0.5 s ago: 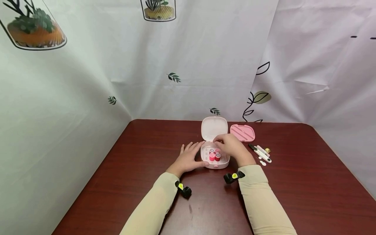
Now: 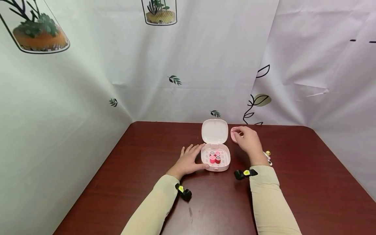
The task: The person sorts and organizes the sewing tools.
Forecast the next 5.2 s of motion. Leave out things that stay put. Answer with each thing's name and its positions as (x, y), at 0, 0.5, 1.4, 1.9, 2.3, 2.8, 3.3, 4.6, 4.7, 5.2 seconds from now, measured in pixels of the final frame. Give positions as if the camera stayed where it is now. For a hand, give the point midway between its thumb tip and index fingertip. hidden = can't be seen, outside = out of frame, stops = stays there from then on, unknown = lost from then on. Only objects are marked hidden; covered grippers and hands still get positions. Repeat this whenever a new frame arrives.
pink divider tray: (234, 134) (240, 134) (240, 134) (243, 126) (242, 128) (236, 133) (227, 138) (213, 154) stops
right hand: (233, 132) (246, 130) (244, 136) (247, 130) (247, 132) (240, 135) (231, 139) (216, 155) stops

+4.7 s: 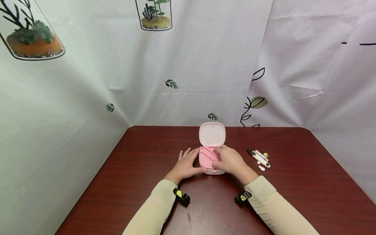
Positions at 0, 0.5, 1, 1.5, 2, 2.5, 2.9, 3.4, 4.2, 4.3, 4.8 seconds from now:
white thread snips with black tip: (258, 159) (258, 159) (258, 159) (258, 159) (258, 159) (258, 159) (255, 156) (255, 155) (245, 147) (242, 146) (225, 146)
right hand: (213, 158) (213, 160) (212, 159) (230, 147) (248, 143) (254, 152) (253, 154) (253, 156) (243, 148) (240, 147) (220, 146)

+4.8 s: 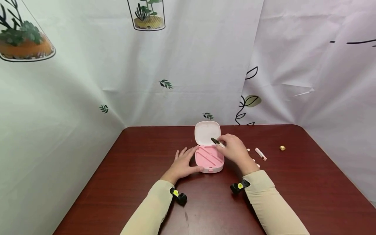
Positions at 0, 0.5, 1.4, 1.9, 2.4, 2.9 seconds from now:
white thread snips with black tip: (220, 144) (209, 151) (206, 154) (206, 154) (209, 155) (209, 155)
right hand: (216, 145) (205, 152) (202, 154) (201, 154) (233, 131) (287, 130)

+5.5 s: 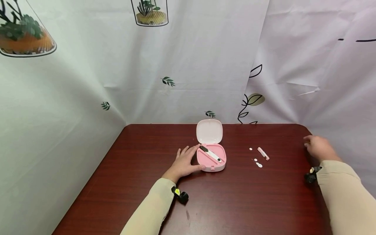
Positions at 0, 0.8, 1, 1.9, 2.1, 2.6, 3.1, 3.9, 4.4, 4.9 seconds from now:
gold thimble: hidden (270, 131) (261, 130) (239, 136) (236, 138) (231, 139) (225, 144) (220, 148) stops
right hand: (308, 142) (268, 131) (259, 130) (236, 137) (234, 139) (228, 141) (221, 145) (216, 150) (216, 151) (216, 148)

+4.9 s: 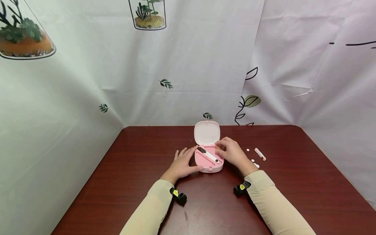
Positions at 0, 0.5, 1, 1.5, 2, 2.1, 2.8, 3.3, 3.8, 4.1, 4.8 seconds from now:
pale pink needle tube: (260, 154) (260, 153) (259, 153) (259, 152) (251, 147) (248, 146) (228, 145) (218, 148) (212, 151) stops
right hand: (214, 148) (238, 136) (256, 146) (257, 153) (249, 147) (247, 146) (228, 146) (217, 148) (213, 152) stops

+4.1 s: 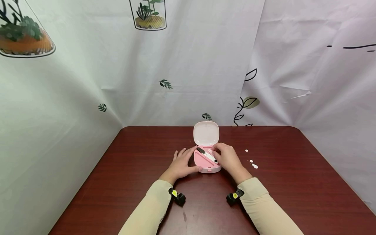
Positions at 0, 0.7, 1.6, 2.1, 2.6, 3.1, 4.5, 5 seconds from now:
white needle threader: (255, 166) (255, 166) (255, 166) (255, 166) (255, 166) (255, 166) (235, 157) (219, 157)
right hand: (211, 153) (210, 154) (213, 153) (234, 144) (253, 154) (256, 168) (236, 159) (219, 159)

